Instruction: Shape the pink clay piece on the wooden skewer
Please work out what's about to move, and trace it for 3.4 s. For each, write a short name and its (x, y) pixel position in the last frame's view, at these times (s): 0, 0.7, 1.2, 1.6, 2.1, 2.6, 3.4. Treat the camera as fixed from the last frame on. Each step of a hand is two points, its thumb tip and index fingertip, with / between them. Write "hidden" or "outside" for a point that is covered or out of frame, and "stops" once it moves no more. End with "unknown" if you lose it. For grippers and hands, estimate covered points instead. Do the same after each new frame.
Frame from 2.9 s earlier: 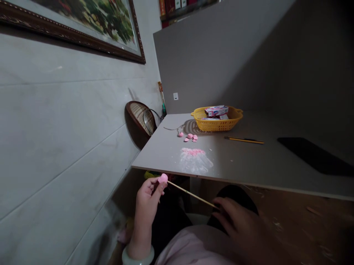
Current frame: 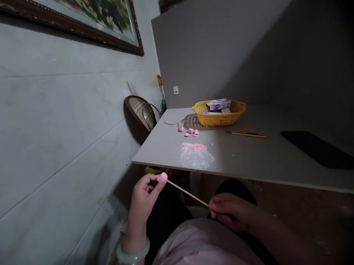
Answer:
pink clay bud: (163, 178) (164, 176) (163, 174) (166, 178) (168, 178) (169, 177) (169, 175)
wooden skewer: hidden (193, 188) (192, 189) (191, 197) (194, 195) (195, 191) (194, 194)

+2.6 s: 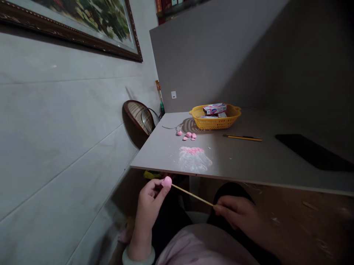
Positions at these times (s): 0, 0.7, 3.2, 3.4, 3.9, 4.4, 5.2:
pink clay bud: (167, 182) (168, 181) (162, 179) (161, 179) (168, 179) (177, 184) (177, 175)
wooden skewer: (193, 196) (193, 199) (201, 193) (191, 189) (194, 196) (204, 197) (207, 194)
left hand: (169, 185)/(168, 185) (169, 185)/(167, 184) (164, 181)/(162, 180) (162, 180)/(161, 180) (168, 184)/(167, 178) (180, 194)/(177, 178) (177, 179)/(177, 173)
right hand: (212, 207)/(218, 221) (210, 212)/(216, 230) (229, 207)/(222, 190) (218, 199)/(210, 198) (209, 206)/(217, 221) (218, 205)/(220, 215) (228, 214)/(225, 219)

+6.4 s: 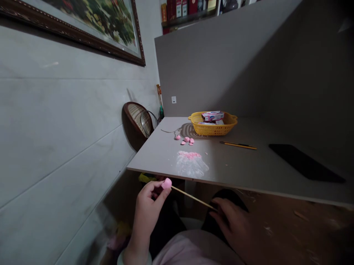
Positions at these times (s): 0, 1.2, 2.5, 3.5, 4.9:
pink clay bud: (166, 184) (162, 181) (153, 181) (159, 182) (164, 184)
wooden skewer: (195, 198) (192, 196) hidden (190, 200) (189, 208)
left hand: (168, 187)/(166, 186) (164, 184)/(163, 183) (151, 181)/(152, 185) (160, 186)/(158, 184) (164, 187)/(162, 186)
right hand: (211, 212)/(209, 210) (215, 211)/(216, 217) unknown

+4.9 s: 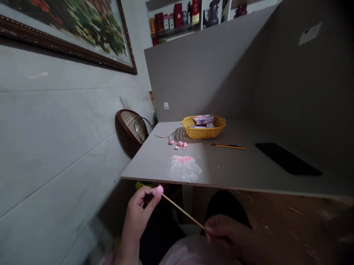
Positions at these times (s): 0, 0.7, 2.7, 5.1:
wooden skewer: (185, 213) (185, 205) (195, 211) hidden
left hand: (159, 193)/(157, 193) (159, 190)/(157, 191) (158, 201)/(159, 184) (160, 195)/(158, 188)
right hand: (200, 221)/(208, 241) (203, 218)/(207, 231) (217, 227)/(222, 241) unknown

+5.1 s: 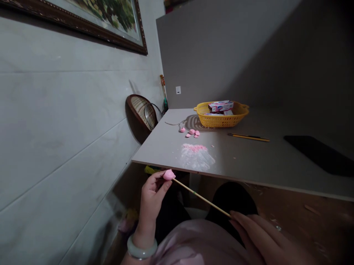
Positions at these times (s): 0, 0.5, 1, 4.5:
pink clay bud: (169, 175) (167, 179) (167, 178) (160, 177)
left hand: (170, 180)/(167, 174) (167, 182)/(166, 178) (167, 182)/(166, 177) (160, 179)/(160, 179)

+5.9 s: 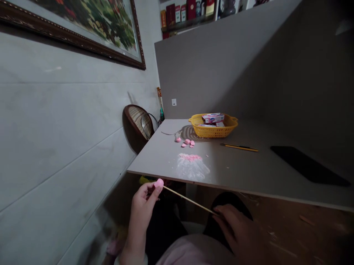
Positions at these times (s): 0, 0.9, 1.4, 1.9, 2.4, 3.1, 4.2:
pink clay bud: (159, 183) (164, 183) (165, 183) (166, 184) (158, 181) (166, 185) (168, 186)
wooden skewer: (189, 200) (191, 208) (191, 211) (191, 210) (191, 208) (189, 207) (189, 206)
left hand: (161, 184)/(160, 185) (165, 186)/(163, 186) (165, 186)/(164, 185) (166, 186)/(165, 185) (159, 184)/(158, 184) (167, 188)/(166, 188) (170, 189)/(167, 188)
right hand: (214, 216)/(210, 217) (212, 224)/(217, 241) (213, 227)/(217, 246) unknown

